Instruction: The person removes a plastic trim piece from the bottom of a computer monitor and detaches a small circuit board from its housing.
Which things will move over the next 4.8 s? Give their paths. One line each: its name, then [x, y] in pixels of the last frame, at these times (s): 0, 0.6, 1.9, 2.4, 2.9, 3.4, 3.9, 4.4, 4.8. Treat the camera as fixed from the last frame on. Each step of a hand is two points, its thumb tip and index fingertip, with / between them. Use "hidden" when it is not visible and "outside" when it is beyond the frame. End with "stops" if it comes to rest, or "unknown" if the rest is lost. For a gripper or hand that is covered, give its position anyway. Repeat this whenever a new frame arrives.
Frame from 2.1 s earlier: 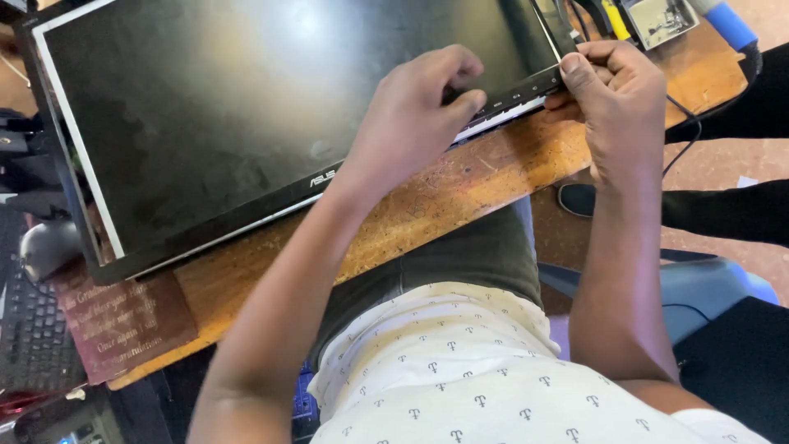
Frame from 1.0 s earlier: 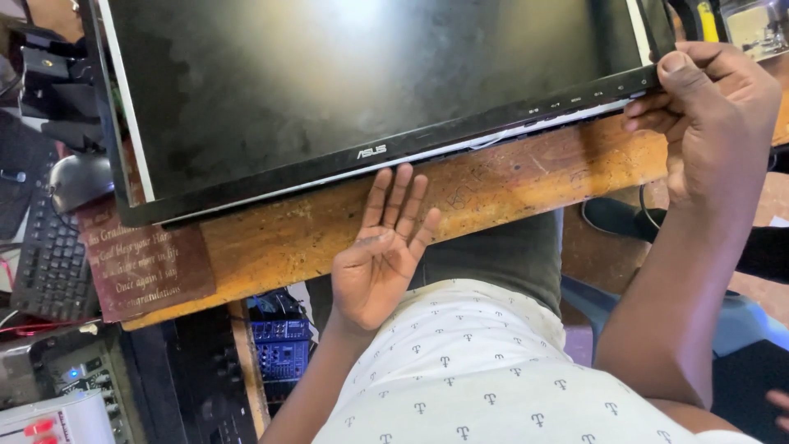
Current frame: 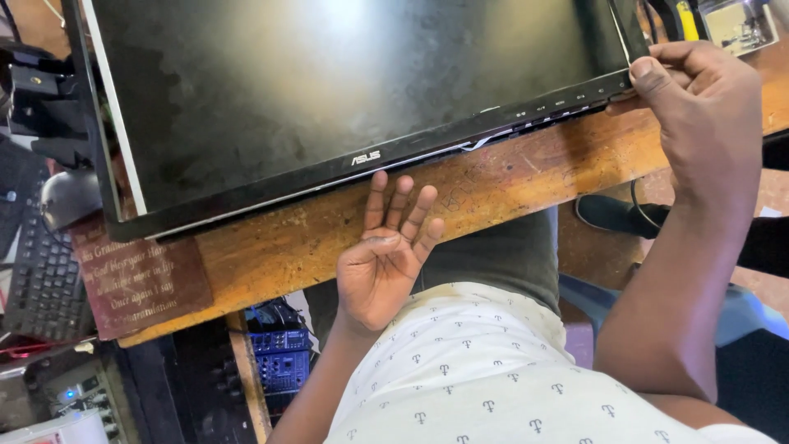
black ASUS monitor with plastic bezel: [345, 74] [353, 62] [357, 65] [360, 62] [367, 60] [366, 65] [361, 65] [372, 64] [375, 65]
left hand: [400, 240]/[385, 177] [401, 244]/[380, 178] [427, 237]/[386, 172] [454, 223]/[414, 168] [454, 229]/[409, 158] [454, 223]/[405, 161] [454, 221]/[409, 163] [445, 207]/[412, 187] [416, 157]/[450, 161]
right hand: [637, 60]/[643, 52] [663, 48]/[665, 44] [682, 40]/[678, 42] [694, 29]/[689, 30] [703, 23]/[692, 29] [687, 39]/[680, 36] [679, 54]/[693, 22] [688, 53]/[675, 41] [702, 51]/[683, 38]

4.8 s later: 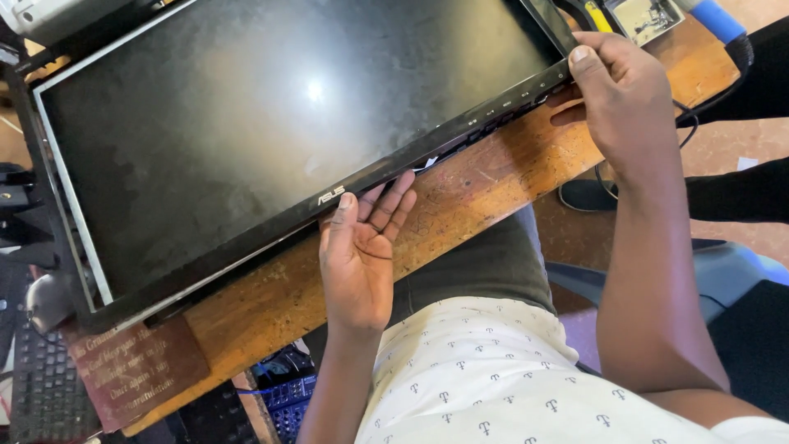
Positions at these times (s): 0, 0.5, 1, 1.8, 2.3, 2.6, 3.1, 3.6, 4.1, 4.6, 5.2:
black ASUS monitor with plastic bezel: [291, 123] [291, 124] [289, 122] [287, 106] [292, 114] [291, 115] [293, 117] [292, 118] [295, 121] [286, 124] [289, 129]
left hand: [346, 197]/[378, 195] [339, 192]/[373, 197] [346, 195]/[375, 197] [320, 196]/[367, 196] [329, 199]/[352, 207] [328, 198]/[357, 207] [327, 200]/[355, 209] [321, 203]/[359, 203] [320, 201]/[358, 197] [334, 214]/[353, 218] [347, 219]/[362, 219]
right hand: [579, 53]/[565, 42] [563, 51]/[560, 31] [565, 54]/[558, 39] [566, 47]/[560, 24] [566, 45]/[564, 41] [567, 41]/[561, 49] [564, 42]/[559, 17] [563, 36]/[553, 17] [587, 54]/[576, 43] [564, 71]/[569, 61] [545, 48]/[559, 22]

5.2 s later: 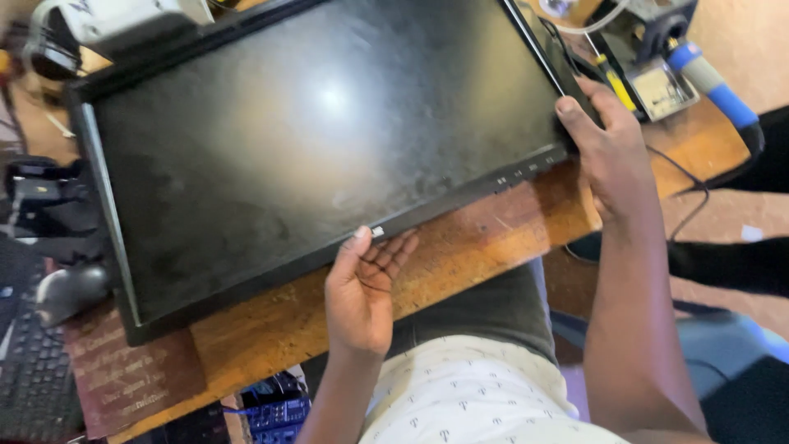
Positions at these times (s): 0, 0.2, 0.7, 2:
left hand: [365, 232]/[379, 234] [363, 237]/[381, 244] [366, 238]/[387, 241] [363, 268]/[376, 234]
right hand: [563, 98]/[576, 77] [563, 102]/[566, 71] [562, 76]/[554, 46] outside

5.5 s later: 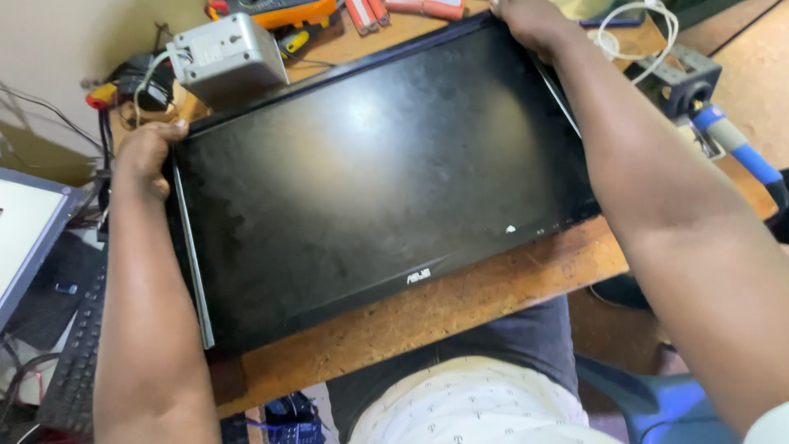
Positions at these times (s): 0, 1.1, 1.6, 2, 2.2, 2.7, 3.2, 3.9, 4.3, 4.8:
black ASUS monitor with plastic bezel: [374, 180] [372, 193] [373, 189] [373, 185] [375, 181] [382, 181] [385, 167] [425, 167] [432, 163] [451, 173]
left hand: [190, 124]/[189, 122] [164, 135]/[170, 141] [156, 135]/[173, 147] [163, 130]/[171, 143] [169, 130]/[170, 143] [190, 127]/[176, 145] [198, 125]/[191, 131] [236, 309]/[244, 297] [374, 271]/[361, 253] [508, 248]/[506, 228]

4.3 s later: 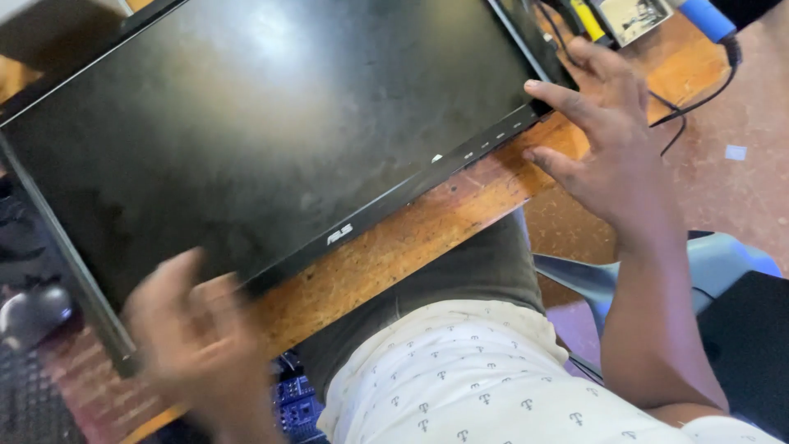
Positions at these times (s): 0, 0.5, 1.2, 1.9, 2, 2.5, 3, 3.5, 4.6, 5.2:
black ASUS monitor with plastic bezel: [271, 133] [286, 144] [291, 153] [285, 148] [288, 144] [295, 140] [281, 129] stops
left hand: [224, 277]/[198, 262] [378, 213]/[370, 192] [329, 228]/[335, 203] [332, 250]/[315, 222] [328, 250]/[314, 224] [350, 253]/[354, 224] [444, 168]/[470, 124] [446, 170]/[486, 122] [456, 164]/[485, 123] [488, 156]/[495, 117]
right hand: [535, 152]/[529, 91] [440, 188]/[432, 149] [462, 163]/[440, 145] [549, 145]/[528, 100] [563, 132]/[548, 82] [555, 126]/[584, 92] [565, 105]/[597, 87] [580, 104]/[577, 85] [572, 98]/[569, 86] [557, 109]/[563, 99]

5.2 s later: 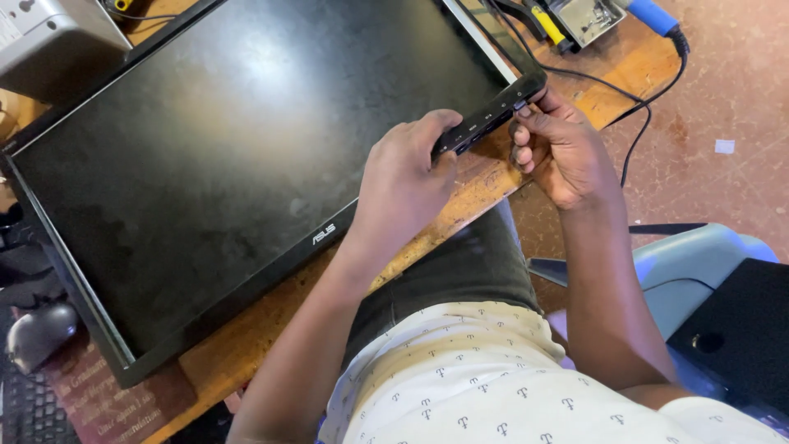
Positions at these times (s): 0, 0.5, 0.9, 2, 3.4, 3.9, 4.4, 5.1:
left hand: [453, 156]/[457, 120] [460, 151]/[462, 120] [461, 149]/[464, 119] [468, 112]/[477, 111] [407, 176]/[412, 171] [396, 171]/[407, 206] [405, 169]/[414, 176] [419, 170]/[418, 139]
right hand: [516, 109]/[521, 100] [527, 104]/[520, 88] [525, 101]/[519, 94] [540, 88]/[533, 73] [526, 77]/[522, 69] [522, 80]/[510, 60] [500, 85]/[501, 49] [509, 84]/[507, 49]

